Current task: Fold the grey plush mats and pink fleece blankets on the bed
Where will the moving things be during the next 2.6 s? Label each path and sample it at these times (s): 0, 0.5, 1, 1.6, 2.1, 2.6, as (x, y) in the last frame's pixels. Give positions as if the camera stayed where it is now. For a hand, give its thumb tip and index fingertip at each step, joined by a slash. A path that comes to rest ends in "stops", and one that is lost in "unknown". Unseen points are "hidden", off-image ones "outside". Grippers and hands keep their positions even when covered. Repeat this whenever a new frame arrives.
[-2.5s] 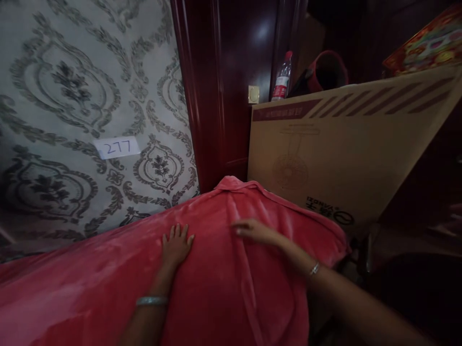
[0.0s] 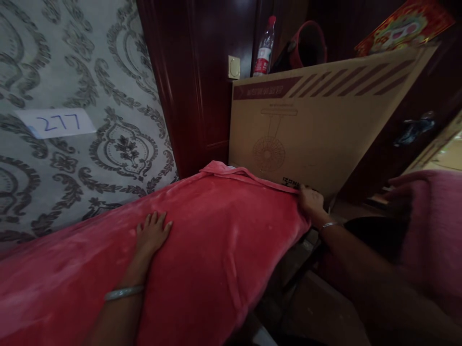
pink fleece blanket: (159, 259) (157, 266) (156, 268) (165, 274) (183, 279) (175, 292)
left hand: (169, 222)/(164, 214) (169, 221)/(165, 213) (169, 222)/(165, 213) (170, 224)/(166, 214) (176, 230)/(175, 218) (46, 303)/(39, 289)
right hand: (302, 193)/(299, 190) (296, 205)/(305, 204) unknown

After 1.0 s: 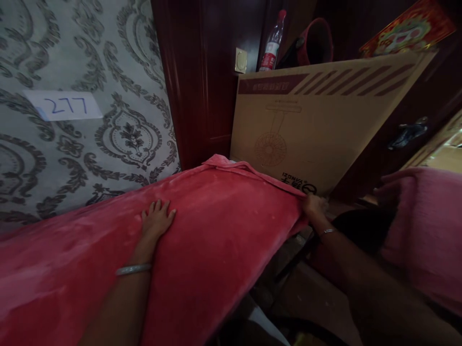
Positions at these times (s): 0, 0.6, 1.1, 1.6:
pink fleece blanket: (159, 252) (168, 257) (184, 263) (177, 273)
left hand: (172, 209)/(168, 202) (173, 212)/(169, 202) (179, 217)/(177, 206) (57, 278)/(48, 266)

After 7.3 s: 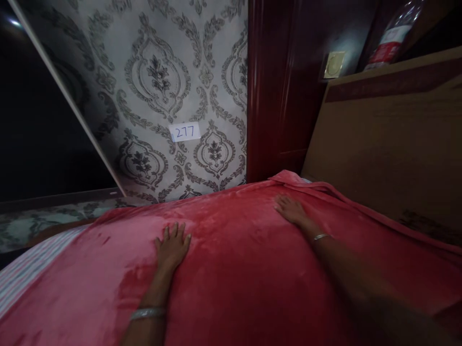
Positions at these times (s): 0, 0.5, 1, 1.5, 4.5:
pink fleece blanket: (224, 269) (231, 264) (237, 245) (237, 253) (224, 291)
left hand: (187, 235)/(183, 225) (186, 232)/(185, 224) (222, 234)/(219, 221) (224, 234)/(219, 222) (4, 269)/(6, 261)
right hand: (276, 206)/(275, 200) (289, 219)/(285, 209) (290, 203)/(288, 195) (299, 206)/(302, 200) (243, 226)/(242, 232)

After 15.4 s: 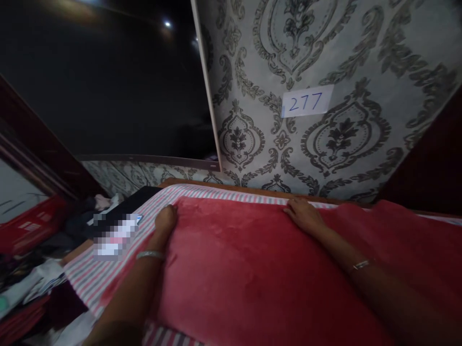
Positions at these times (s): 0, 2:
pink fleece blanket: (318, 274) (299, 247)
left hand: (175, 207)/(173, 211) (256, 265)/(263, 241)
right hand: (285, 209)/(287, 212) (333, 317)/(300, 291)

